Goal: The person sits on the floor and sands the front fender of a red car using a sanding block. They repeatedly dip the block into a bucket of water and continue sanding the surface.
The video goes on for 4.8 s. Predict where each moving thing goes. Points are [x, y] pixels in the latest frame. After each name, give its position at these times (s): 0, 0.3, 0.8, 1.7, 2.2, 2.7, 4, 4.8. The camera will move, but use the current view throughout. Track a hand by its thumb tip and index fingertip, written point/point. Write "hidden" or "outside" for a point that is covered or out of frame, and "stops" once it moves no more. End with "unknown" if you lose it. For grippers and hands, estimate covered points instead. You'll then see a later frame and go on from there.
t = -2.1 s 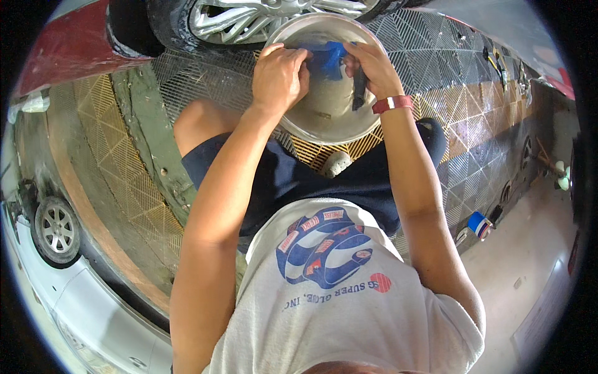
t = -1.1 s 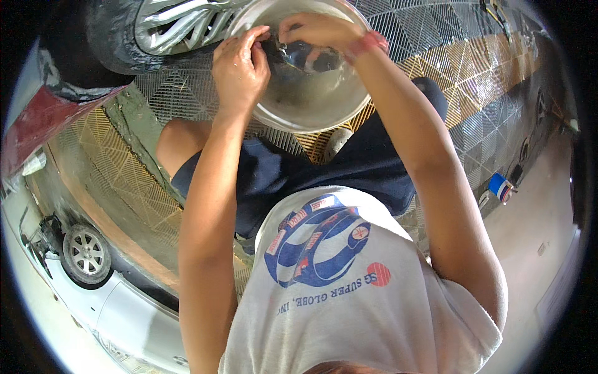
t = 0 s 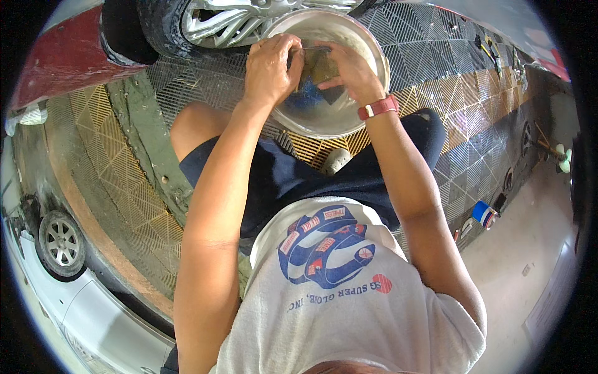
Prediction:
dark sandpaper sheet with olive backing: [320, 67] [320, 78] [330, 68] [362, 39] [368, 39] stops
dark sandpaper sheet with olive backing: hidden hidden hidden hidden hidden [325, 63] [317, 54] [313, 44]
left hand: [305, 53]/[299, 43] [304, 47]/[297, 41] [307, 51]/[299, 51] [304, 52]/[301, 46] [299, 48]/[302, 41] [307, 50]/[307, 35] [296, 40]/[302, 26] [294, 38]/[287, 34]
right hand: [327, 50]/[316, 40] [344, 60]/[332, 58] [344, 47]/[328, 44] [350, 42]/[349, 34] [322, 80]/[321, 74] [326, 48]/[321, 48] [330, 62]/[333, 50] [366, 48]/[340, 43]

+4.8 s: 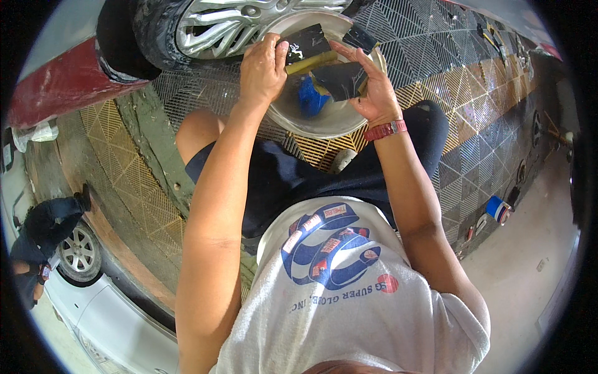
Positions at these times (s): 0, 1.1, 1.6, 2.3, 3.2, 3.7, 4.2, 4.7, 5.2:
dark sandpaper sheet with olive backing: [306, 47] [301, 45] [282, 51] [264, 23] hidden hidden [304, 84] [318, 60] [317, 64]
narrow rolled olive sandpaper piece: hidden hidden hidden hidden hidden hidden [273, 55] [261, 46] [285, 43]
left hand: [287, 43]/[280, 40] [284, 48]/[275, 48] [268, 54]/[259, 52] [260, 88]/[274, 77] [252, 90]/[253, 82] [284, 76]/[280, 67] [295, 60]/[297, 53] [282, 50]/[284, 45] [302, 56]/[298, 49]
right hand: [359, 46]/[333, 43] [269, 97]/[273, 98] [275, 107]/[276, 105] [290, 48]/[289, 27] [293, 63]/[287, 56] [313, 59]/[319, 47] [327, 77]/[322, 63] [322, 56]/[309, 45] [316, 61]/[305, 47]

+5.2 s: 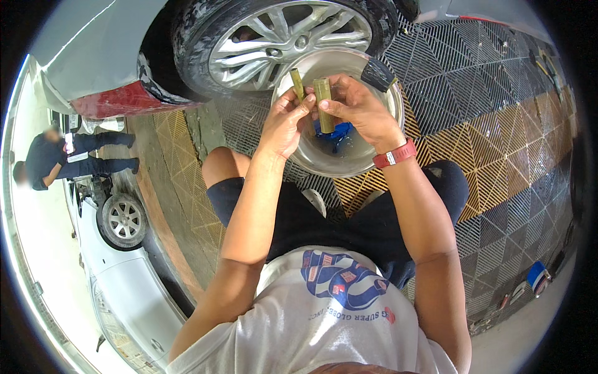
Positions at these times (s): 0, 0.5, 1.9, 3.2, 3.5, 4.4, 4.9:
dark sandpaper sheet with olive backing: [324, 105] [317, 107] [312, 99] [328, 98] [335, 52] hidden hidden
left hand: [311, 97]/[312, 89] [308, 100]/[306, 91] [295, 95]/[294, 81] [314, 112]/[310, 90] [329, 118]/[331, 112] [329, 110]/[327, 106] [334, 105]/[331, 103]
right hand: [319, 102]/[316, 87] [315, 104]/[307, 85] [325, 88]/[328, 91] [329, 91]/[321, 86] [364, 121]/[367, 117] unknown

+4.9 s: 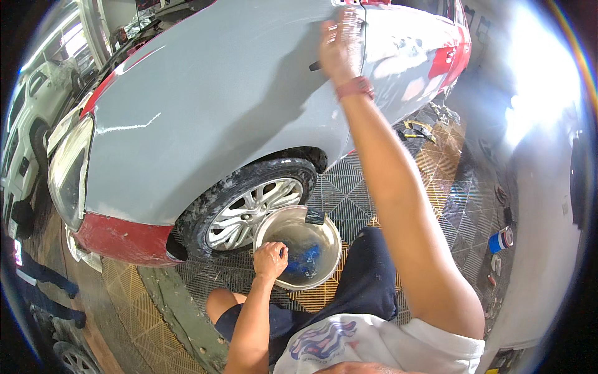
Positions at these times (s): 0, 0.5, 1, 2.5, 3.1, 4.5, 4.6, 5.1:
dark sandpaper sheet with olive backing: [344, 28] [324, 37] [343, 44] [334, 58] [312, 99] [343, 66] [349, 49] [237, 75]
left hand: [288, 248]/[285, 248] [281, 253]/[278, 254] stops
right hand: [314, 27]/[333, 7] [293, 38]/[319, 19] [316, 43]/[341, 29] [314, 66]/[331, 43] [290, 104]/[315, 77] [317, 82]/[344, 66] [314, 45]/[345, 29] [226, 105]/[234, 59]

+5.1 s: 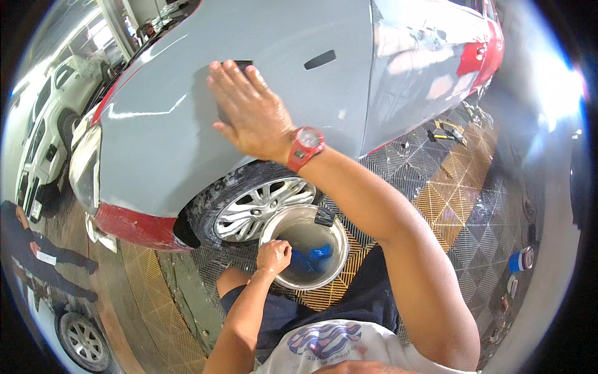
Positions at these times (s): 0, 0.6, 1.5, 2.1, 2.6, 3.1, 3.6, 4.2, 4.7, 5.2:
dark sandpaper sheet with olive backing: [238, 69] [268, 71] [288, 197] [295, 237] [258, 47] [246, 52] [280, 63] [342, 32] [352, 26] [346, 89]
left hand: [289, 247]/[286, 248] [292, 264]/[292, 258] [292, 250]/[288, 251] [288, 226]/[293, 222] [283, 86]/[293, 49] [255, 71]/[251, 17] [277, 108]/[298, 70] [334, 50]/[357, 25] [351, 54]/[375, 32] [343, 106]/[365, 82]
right hand: [229, 100]/[234, 53] [254, 101]/[267, 59] [308, 255]/[310, 255] [303, 235]/[308, 221] [311, 256]/[316, 245] [310, 256]/[316, 248] [305, 259]/[312, 251] [302, 259]/[309, 253] [302, 255]/[309, 249] [301, 253]/[308, 248]

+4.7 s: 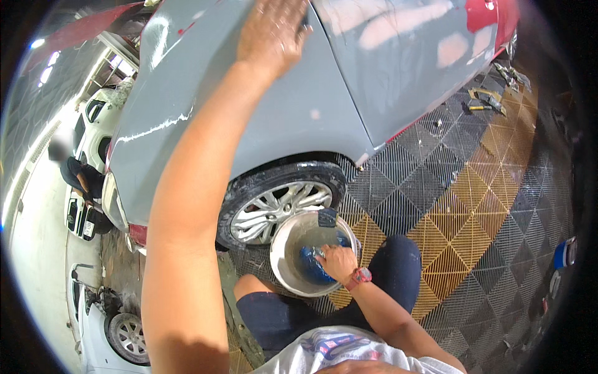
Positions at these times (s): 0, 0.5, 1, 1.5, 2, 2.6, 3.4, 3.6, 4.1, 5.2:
dark sandpaper sheet with olive backing: [295, 17] [319, 85] [301, 104] [329, 177] [314, 238] [299, 240] [322, 80] [325, 83] [374, 144] [356, 145]
left hand: [309, 46]/[322, 13] [322, 103]/[337, 71] [302, 136]/[315, 103] [340, 186]/[335, 163] [307, 267]/[306, 263] [303, 262]/[301, 252] [300, 254]/[298, 255] stops
right hand: [318, 257]/[326, 251] [316, 256]/[325, 250] [317, 252]/[324, 246] [321, 236]/[336, 212] [316, 236]/[322, 234] [306, 230]/[302, 222] [306, 88]/[328, 56] [309, 96]/[333, 67] [351, 144]/[369, 133] [346, 146]/[361, 137]

